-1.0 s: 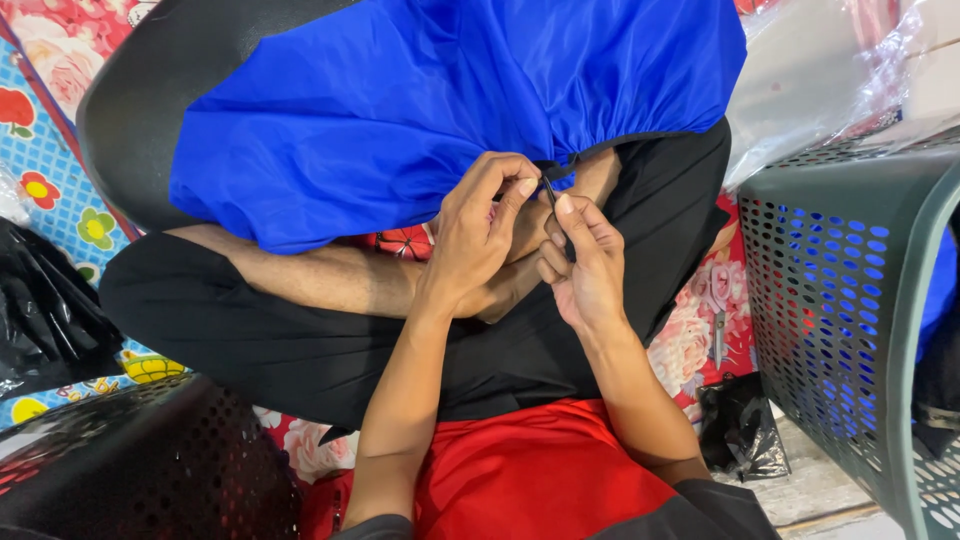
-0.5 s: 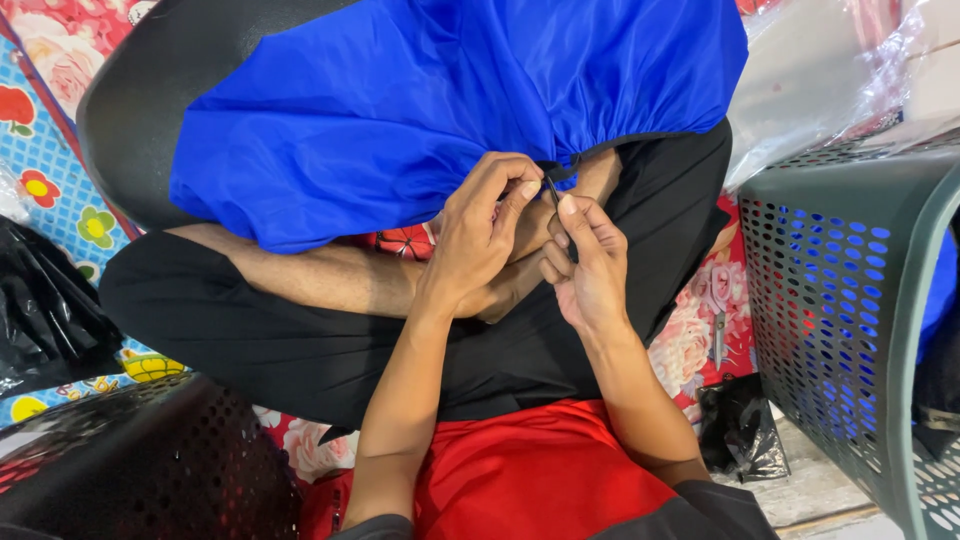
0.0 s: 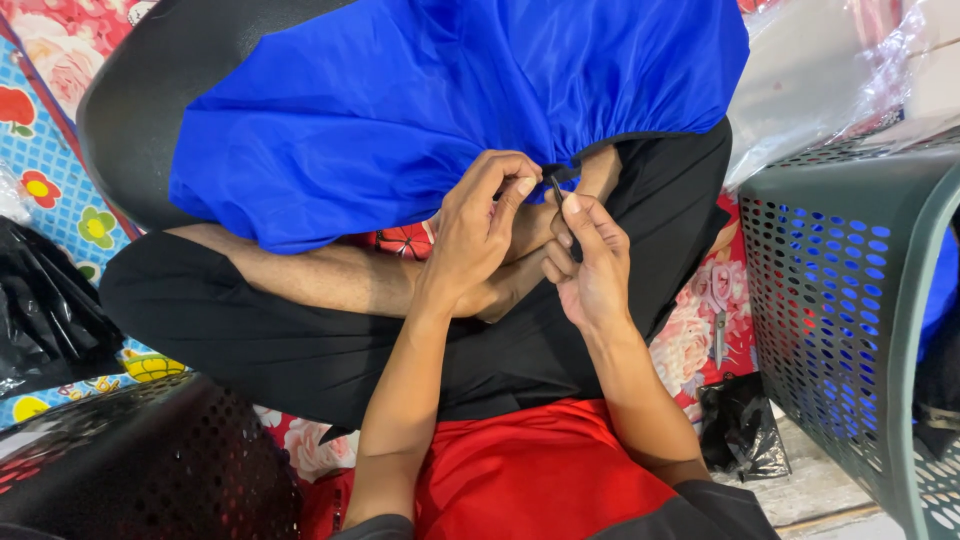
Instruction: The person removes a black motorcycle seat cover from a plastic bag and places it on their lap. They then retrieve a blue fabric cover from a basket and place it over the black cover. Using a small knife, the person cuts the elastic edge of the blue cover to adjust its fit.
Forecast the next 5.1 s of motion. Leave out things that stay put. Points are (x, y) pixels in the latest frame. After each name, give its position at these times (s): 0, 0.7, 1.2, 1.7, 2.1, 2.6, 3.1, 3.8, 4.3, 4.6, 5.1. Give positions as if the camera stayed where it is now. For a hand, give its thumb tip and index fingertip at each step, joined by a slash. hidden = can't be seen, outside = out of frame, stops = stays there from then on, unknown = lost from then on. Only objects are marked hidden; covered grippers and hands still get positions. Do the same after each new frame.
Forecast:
blue fabric seat cover: (458, 105) (473, 102) (467, 95) (456, 96) (428, 95) (379, 131) (399, 123) (438, 152) (405, 113) (407, 130) (397, 126)
black thread snips: (562, 207) (609, 175) (609, 177) (612, 171) (654, 126) (651, 129) (623, 152) (694, 113) (562, 211) (501, 256) (509, 217)
left hand: (529, 176)/(533, 183) (513, 210)/(507, 234) (533, 199)/(515, 143) (494, 172)/(514, 191) (463, 180)/(453, 166) (422, 216)/(410, 245) (477, 224)/(438, 277) (320, 171)/(293, 220) (343, 121)/(360, 158) (346, 165)/(340, 204) (402, 213)/(414, 242)
right hand: (570, 199)/(551, 202) (570, 174)/(574, 173) (561, 183)/(571, 173) (549, 178)/(588, 203) (543, 111)/(627, 151) (566, 115)/(625, 156) (571, 155)/(610, 184) (620, 118)/(633, 84) (427, 228)/(482, 216) (450, 199)/(495, 255) (476, 169)/(506, 219)

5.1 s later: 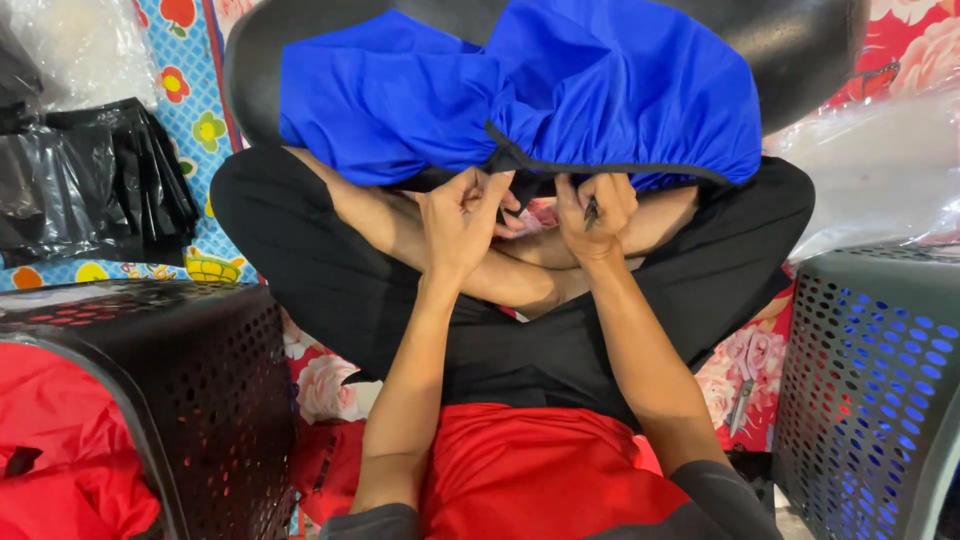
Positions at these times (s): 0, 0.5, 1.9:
blue fabric seat cover: (522, 102) (508, 107) (509, 126)
black thread snips: (590, 213) (603, 212) (586, 257)
left hand: (507, 175)/(507, 206) (447, 164)/(476, 152) (399, 175)/(459, 146)
right hand: (572, 163)/(586, 214) (576, 165)/(591, 213) (516, 207)/(576, 245)

